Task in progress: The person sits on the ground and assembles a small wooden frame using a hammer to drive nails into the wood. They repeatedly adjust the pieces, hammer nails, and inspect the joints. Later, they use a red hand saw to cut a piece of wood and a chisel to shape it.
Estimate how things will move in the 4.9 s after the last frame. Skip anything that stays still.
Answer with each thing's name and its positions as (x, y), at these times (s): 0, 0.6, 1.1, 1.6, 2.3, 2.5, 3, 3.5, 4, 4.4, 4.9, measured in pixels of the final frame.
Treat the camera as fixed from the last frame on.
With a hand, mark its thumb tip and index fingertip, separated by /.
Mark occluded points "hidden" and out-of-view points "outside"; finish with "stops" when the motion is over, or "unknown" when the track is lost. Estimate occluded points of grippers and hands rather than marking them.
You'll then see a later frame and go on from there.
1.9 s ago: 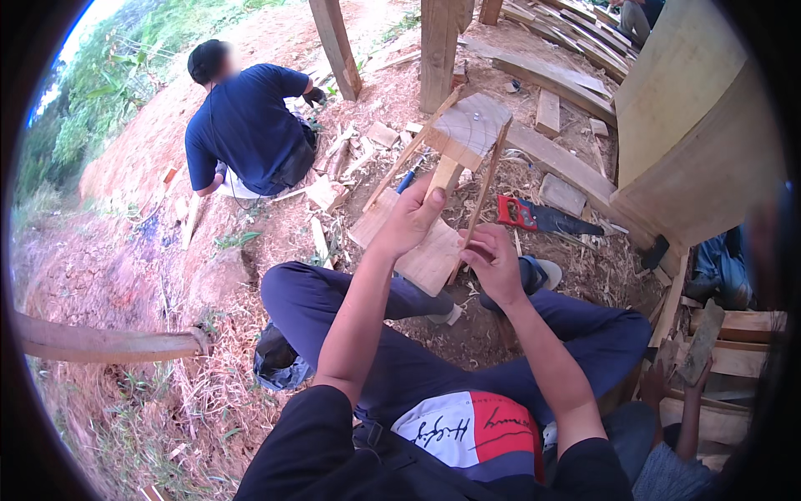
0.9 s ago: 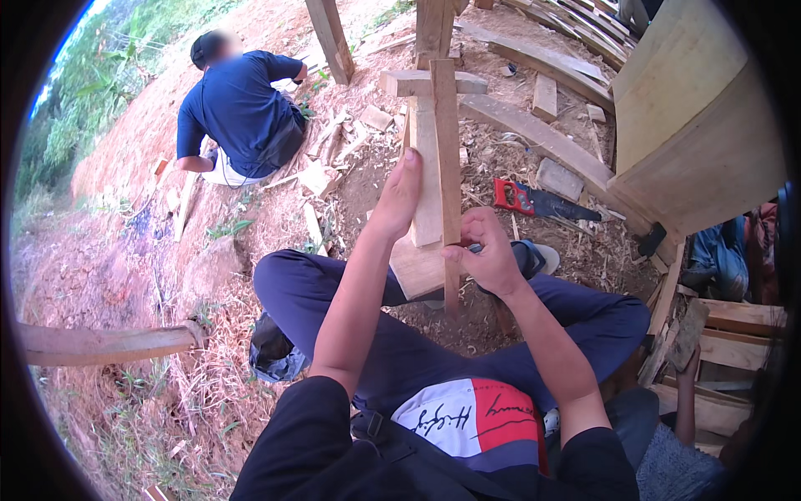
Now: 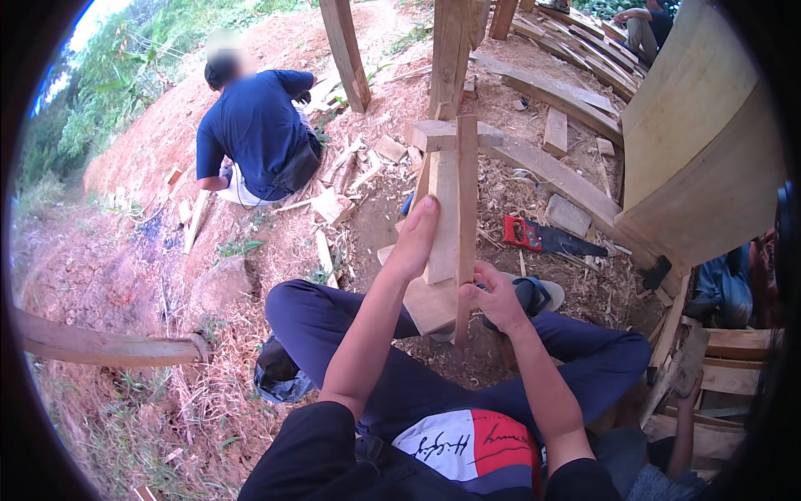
small wooden frame: (441, 213) (444, 204) (421, 207) (356, 244) (316, 269) (311, 282) (331, 225) stops
pointed wooden strip: (467, 225) (467, 223) (440, 224) (383, 228) (343, 245) (333, 260) (395, 234) (422, 269) (412, 274) (416, 264) (421, 264)
red-handled hand saw with dark blade: (546, 238) (546, 238) (546, 238) (546, 238) (543, 239) (544, 238) (588, 227) (523, 283) (529, 275) (539, 269) (546, 293)
left hand: (426, 195)/(454, 200) (455, 218)/(440, 183) (467, 225)/(418, 183) (349, 200)/(328, 223) (320, 230)/(299, 260) (303, 247)/(284, 264) (357, 219)/(361, 228) (391, 267)/(374, 286) (457, 269)/(443, 247) (428, 278)/(415, 268) (451, 293)/(447, 270)
right hand: (461, 289)/(459, 267) (467, 275)/(468, 261) (440, 271)/(444, 267) (513, 253)/(514, 255) (500, 240)/(518, 232) (507, 242)/(520, 237) (580, 240)/(583, 237) (539, 309)/(541, 314) (553, 306)/(551, 311) (565, 309)/(563, 315) (555, 305)/(548, 303)

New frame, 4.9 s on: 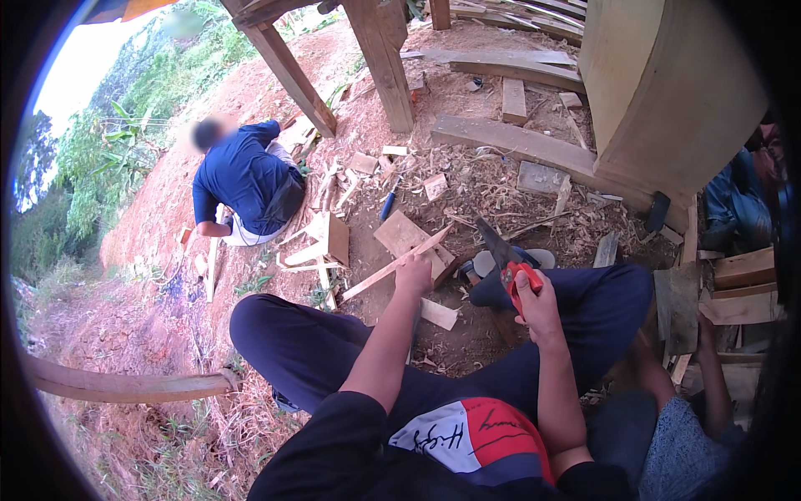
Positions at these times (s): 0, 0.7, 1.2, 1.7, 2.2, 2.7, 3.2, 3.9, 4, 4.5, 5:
pointed wooden strip: (398, 263) (393, 263) (387, 268) (394, 265) (405, 252) (418, 244) (421, 245) (419, 239) (418, 238) (419, 242) (424, 241)
red-handled hand saw with dark blade: (507, 261) (492, 258) (492, 262) (492, 245) (495, 238) (502, 239) (491, 236) (456, 256) (457, 247) (455, 230) (429, 226)
left hand: (433, 284)/(425, 263) (452, 271)/(449, 259) (435, 276)/(420, 253) (438, 268)/(414, 248) (431, 268)/(411, 246) (443, 262)/(431, 229) (428, 257)/(421, 252) (405, 246)/(396, 243) (406, 247)/(394, 243) (420, 244)/(389, 228) (415, 243)/(387, 226)
right hand: (518, 271)/(518, 270) (506, 288)/(505, 290) (495, 295)/(498, 293) (479, 292)/(483, 288) (491, 272)/(499, 276) (533, 257)/(521, 256) (513, 261)/(512, 262) (485, 285)/(487, 283) (481, 284)/(483, 281) (479, 272)/(483, 274) (453, 261)/(462, 261)

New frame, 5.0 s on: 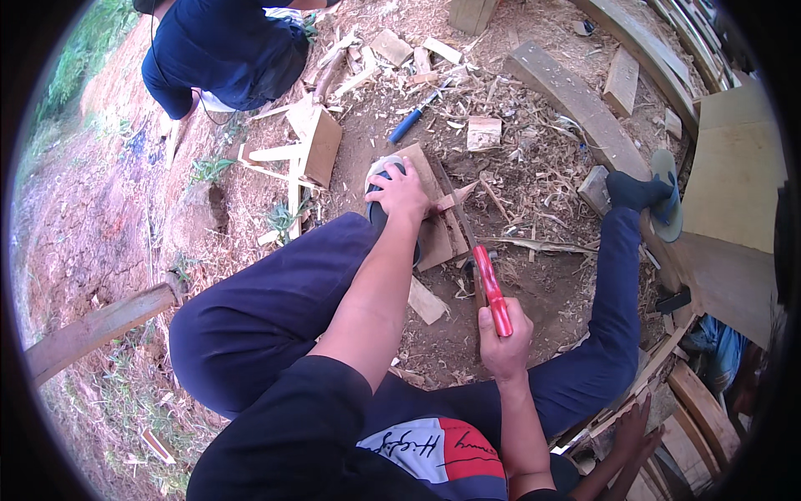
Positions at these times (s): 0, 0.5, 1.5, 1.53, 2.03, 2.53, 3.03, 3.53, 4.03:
red-handled hand saw with dark blade: (473, 240) (461, 247) (479, 241) (479, 242) (464, 246) (479, 262) (466, 238) (466, 247) (477, 268)
right hand: (484, 309)/(493, 310) (469, 314)/(480, 319) (481, 305)/(494, 310) (480, 306)/(493, 310) (471, 307)/(484, 312) (485, 330)/(500, 337) (474, 302)/(488, 307) (473, 311)/(487, 317) (482, 338)/(497, 344)

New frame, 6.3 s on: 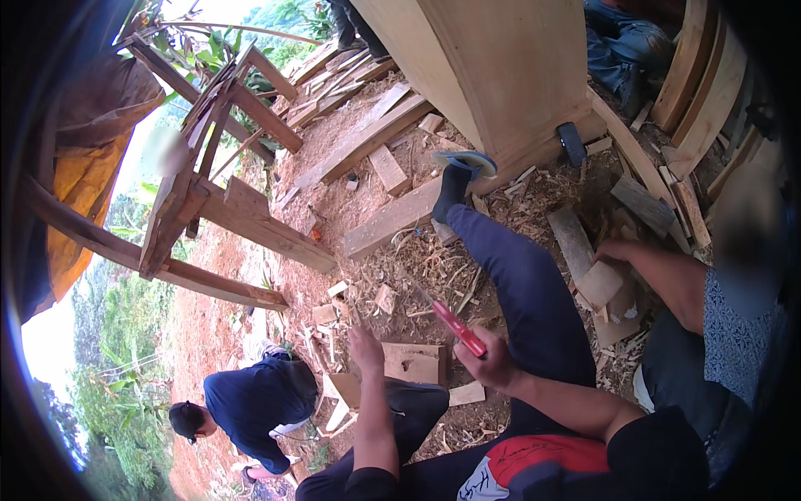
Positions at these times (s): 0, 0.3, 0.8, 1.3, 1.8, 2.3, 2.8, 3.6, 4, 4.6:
pointed wooden strip: (359, 328) (196, 343) (269, 444) (299, 379) outside (271, 407) hidden hidden (188, 149) (201, 155)
red-handled hand saw with dark blade: (441, 308) (553, 268) (399, 179) (406, 258) (392, 162) (340, 98) (307, 56) (198, 50) (192, 64) (189, 78)
left hand: (369, 330)/(363, 331) (209, 357)/(203, 358) (289, 446)/(295, 449) (311, 382)/(314, 389) outside (270, 428)/(283, 455) (269, 350)/(294, 391) (257, 154)/(269, 171) (191, 134)/(191, 158) (200, 143)/(198, 158)
right hand: (458, 347)/(466, 345) (599, 344)/(596, 335) (491, 243)/(494, 224) (417, 267)/(422, 258) (404, 176)/(434, 177) (347, 89)/(371, 93) (313, 46)/(326, 45) (208, 26)/(211, 25) (203, 39)/(205, 39) (193, 48)/(197, 48)

